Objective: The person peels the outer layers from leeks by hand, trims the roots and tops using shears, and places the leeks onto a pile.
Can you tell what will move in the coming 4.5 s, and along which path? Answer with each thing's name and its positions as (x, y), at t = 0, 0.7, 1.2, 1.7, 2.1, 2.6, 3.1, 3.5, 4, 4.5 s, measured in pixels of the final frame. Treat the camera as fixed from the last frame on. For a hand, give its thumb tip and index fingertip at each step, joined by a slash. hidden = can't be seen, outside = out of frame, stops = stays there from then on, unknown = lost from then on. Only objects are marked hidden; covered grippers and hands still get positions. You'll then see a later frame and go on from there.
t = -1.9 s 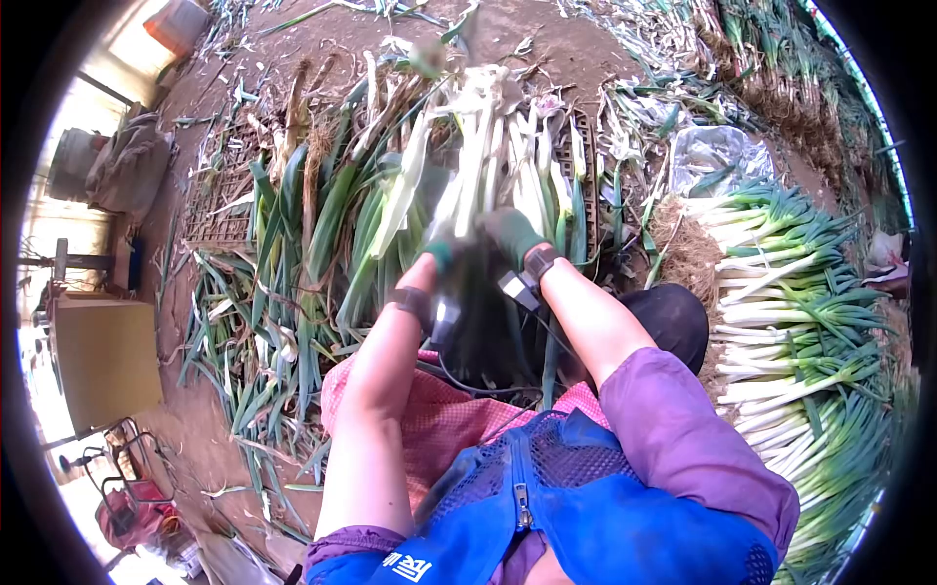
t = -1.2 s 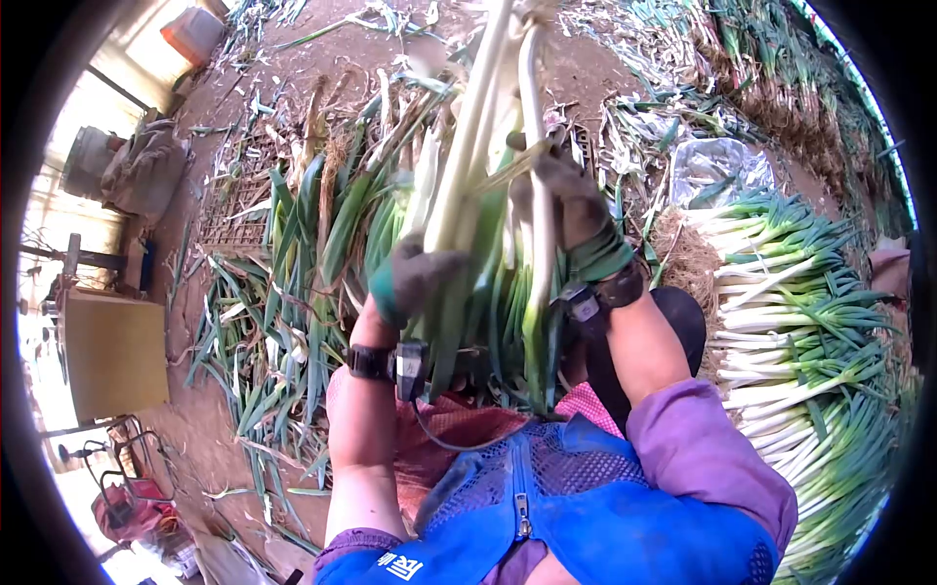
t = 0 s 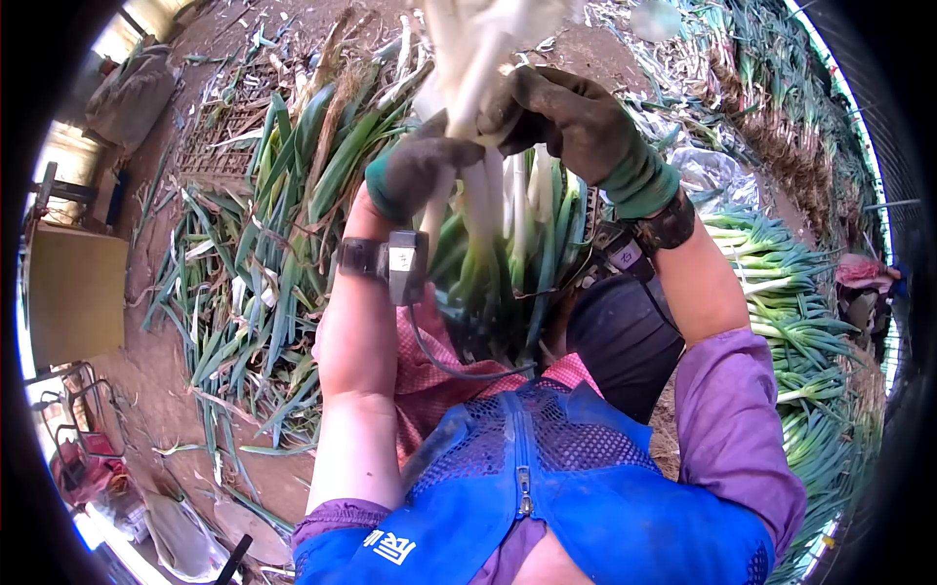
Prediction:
bunch of white-stemmed leeks: (468, 168) (431, 171) (420, 168) (464, 167) (484, 165) (493, 171) (520, 198) (510, 188) (515, 195) (514, 220)
handful of leek skins and leaves: hidden hidden hidden hidden hidden hidden hidden hidden (649, 133) (791, 102)
left hand: (473, 138)/(490, 128) (430, 131)/(450, 128) (420, 115)/(421, 115) (457, 117)/(468, 122) (477, 134)/(488, 136) (523, 176)/(517, 143) (532, 237)/(544, 210) (503, 214)/(519, 190) (534, 228)/(537, 211) (511, 272)/(528, 231)
right hand: (531, 75)/(504, 104) (682, 56)/(672, 60) (506, 208)/(518, 203) (487, 170)/(478, 146) (493, 136)/(491, 122) (524, 117)/(497, 97) (628, 88)/(623, 73) (581, 140)/(573, 112) (674, 55)/(673, 42) (812, 45)/(803, 41)

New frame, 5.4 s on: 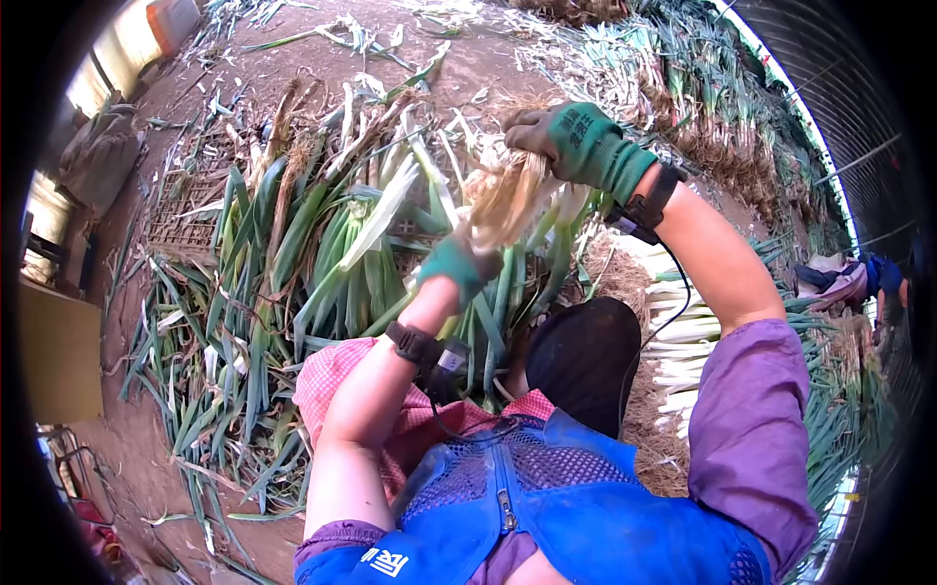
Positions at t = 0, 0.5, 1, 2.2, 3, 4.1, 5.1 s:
bunch of white-stemmed leeks: (483, 256) (462, 244) (454, 236) (460, 238) (310, 202) (435, 113) (814, 518)
handful of leek skins and leaves: (556, 197) (640, 125) (604, 158) (546, 176) (673, 400) hidden hidden
left hand: (488, 251)/(480, 240) (480, 246)/(470, 234) (473, 239)/(457, 224) (476, 241)/(462, 225) (296, 149)/(308, 139) (721, 186)/(668, 85) (703, 203)/(704, 175)
right hand: (536, 157)/(508, 133) (666, 51)/(650, 50) (596, 153)/(583, 138) (563, 151)/(552, 133) (689, 407)/(697, 403) (848, 399)/(878, 414) (782, 511)/(790, 518)

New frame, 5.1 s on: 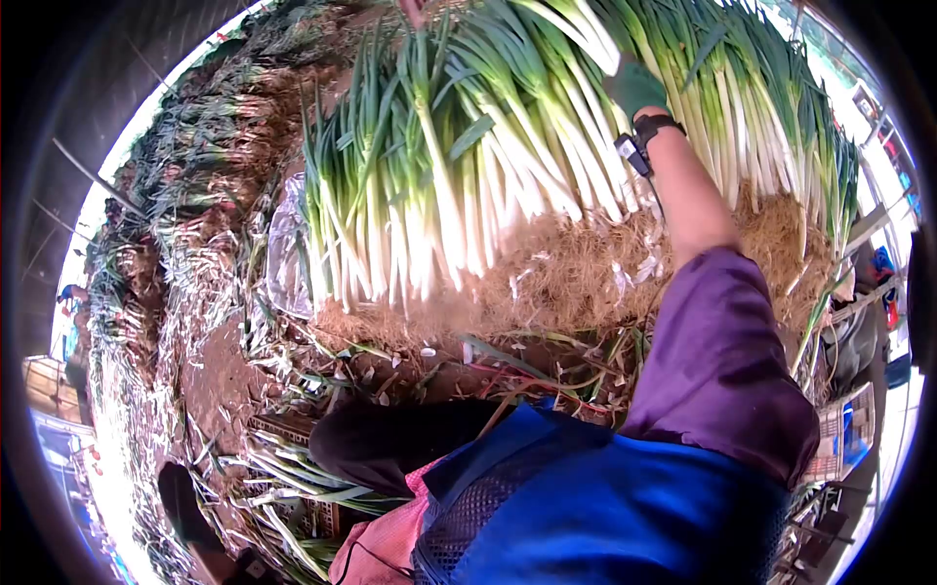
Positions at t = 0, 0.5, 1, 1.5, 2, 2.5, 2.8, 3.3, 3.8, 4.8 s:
bunch of white-stemmed leeks: (593, 37) (579, 79) (582, 84) (566, 107) stops
left hand: (183, 463)/(171, 449) (247, 429)/(242, 420) (274, 433)/(272, 428) (297, 418)/(297, 415) (303, 430)/(304, 428) (305, 440)/(308, 443) (300, 438)/(305, 444) (301, 465)/(306, 471) (313, 449)/(310, 452) (326, 519)/(324, 515)
right hand: (607, 80)/(624, 58) (597, 119)/(612, 98) (572, 107)/(604, 96) (642, 263)/(656, 244) (573, 242)/(578, 217) (581, 238)/(573, 248) (705, 245)/(693, 258) (684, 255)/(697, 245) (679, 243)/(684, 229) (500, 178)/(519, 151)

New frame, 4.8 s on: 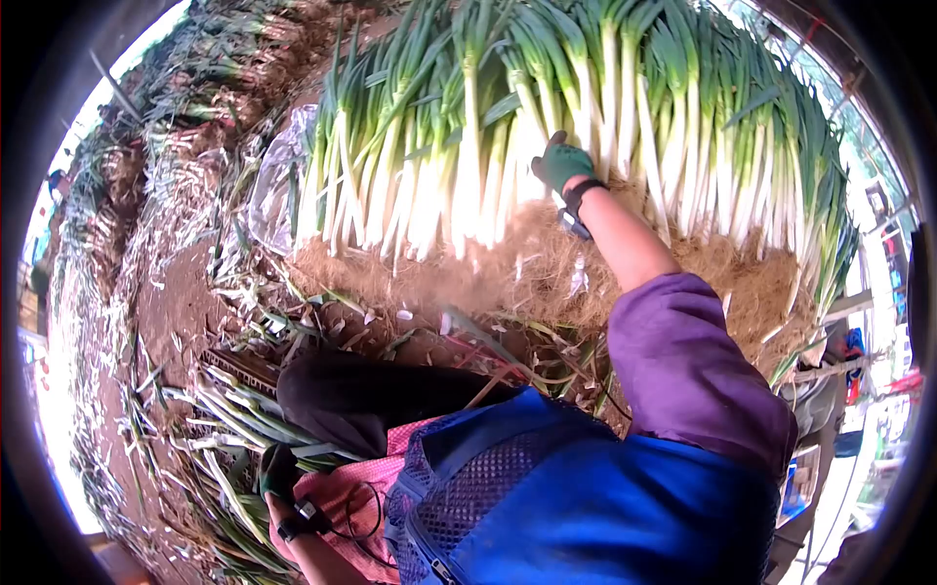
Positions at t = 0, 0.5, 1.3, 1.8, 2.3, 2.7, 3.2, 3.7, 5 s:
small bunch of leeks: (249, 417) (249, 417) (229, 430) (233, 427) (223, 444) (232, 455) (255, 413) outside (635, 128)
left hand: (276, 479)/(275, 475) (278, 475)/(280, 478) (257, 430)/(243, 439) (254, 430)/(253, 428) (263, 469)/(240, 456) (266, 479)/(261, 473) (276, 432)/(264, 428) (235, 352)/(201, 328) (310, 454)/(316, 456)
right hand: (539, 156)/(564, 135) (489, 161)/(513, 153) (382, 272)/(385, 248) (251, 355)/(232, 342) (177, 362)/(152, 348) (156, 307)/(158, 298) (246, 383)/(238, 376) (583, 14)/(584, 5) (661, 203)/(679, 218)

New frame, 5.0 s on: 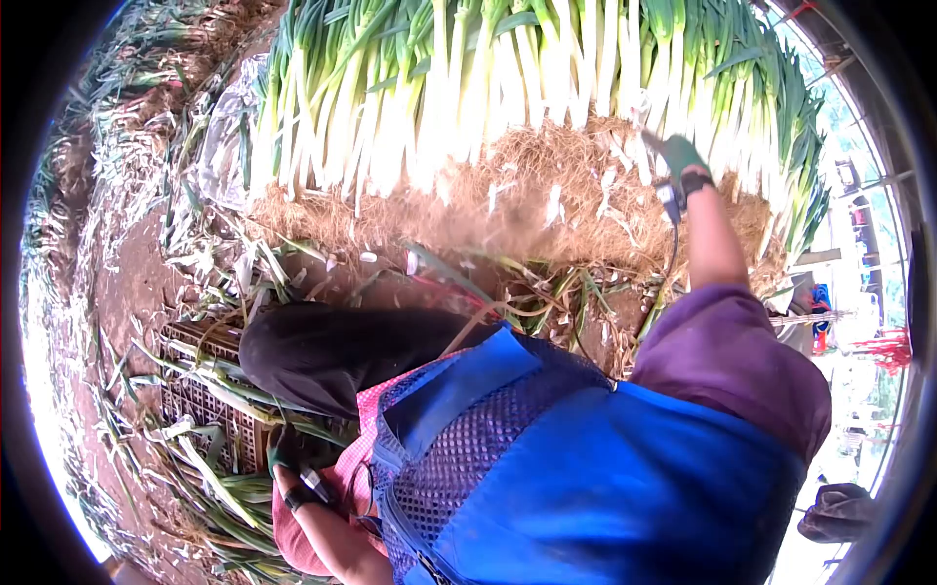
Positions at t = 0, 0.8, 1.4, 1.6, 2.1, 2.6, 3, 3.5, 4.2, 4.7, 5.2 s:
left hand: (286, 420)/(293, 421) (296, 428)/(300, 428) (304, 412)/(307, 412) (304, 415)/(305, 414) (308, 429)/(305, 426) (290, 410)/(290, 412) (297, 410)/(297, 411) (300, 414)/(300, 415) (301, 412)/(302, 412) (311, 408)/(313, 407) (339, 404)/(344, 400)
right hand: (644, 135)/(661, 152) (640, 134)/(640, 137) (638, 205)/(641, 205) (645, 200)/(646, 200) (624, 221)/(626, 217) (634, 207)/(637, 211) (636, 218)/(637, 207) (631, 205)/(639, 203) (645, 212)/(652, 213) (506, 217)/(508, 237) (364, 289)/(365, 294)

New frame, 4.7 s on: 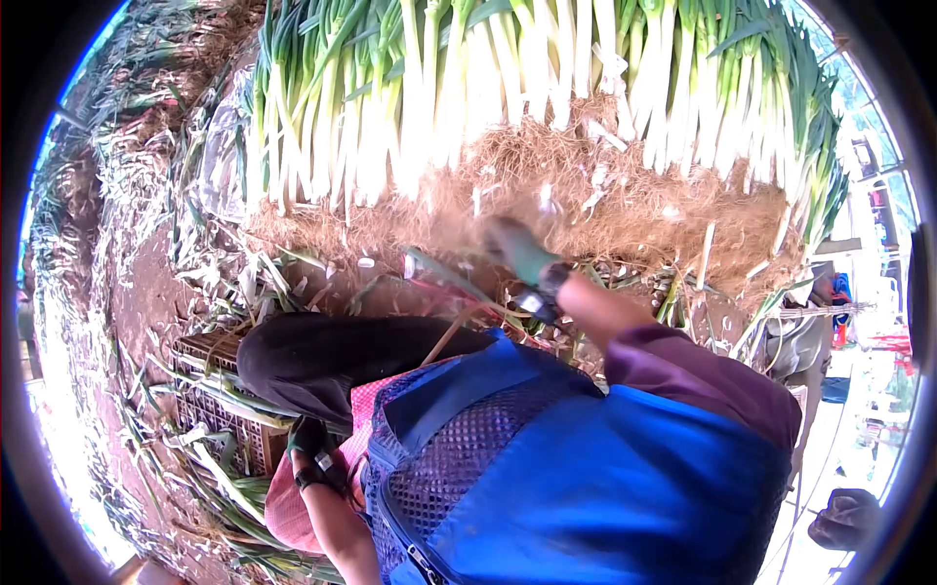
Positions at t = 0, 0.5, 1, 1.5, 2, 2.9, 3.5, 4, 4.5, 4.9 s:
single leek with brown skin: hidden hidden hidden (232, 583) (250, 575) outside (215, 534) (252, 510) (252, 501) (233, 512)
metal trimming tool with hose: hidden hidden (257, 461) (212, 453) (237, 442) (229, 424) (260, 429) (275, 482) (281, 479) (253, 460)
left hand: (313, 415)/(316, 413) (339, 410)/(345, 406) (244, 460)/(241, 441) (293, 510)/(285, 489) (263, 552)/(264, 552) outside (204, 479)/(209, 482) (288, 488)/(292, 484) (281, 486)/(287, 482) (272, 484)/(263, 482)
right hand: (486, 225)/(490, 246) (342, 310)/(345, 313) (222, 393)/(228, 392) (207, 461)/(207, 449) (258, 441)/(245, 431) (253, 437)/(220, 414) (260, 427)/(265, 431) (297, 487)/(290, 471) (307, 482)/(296, 468) (269, 468)/(266, 451)

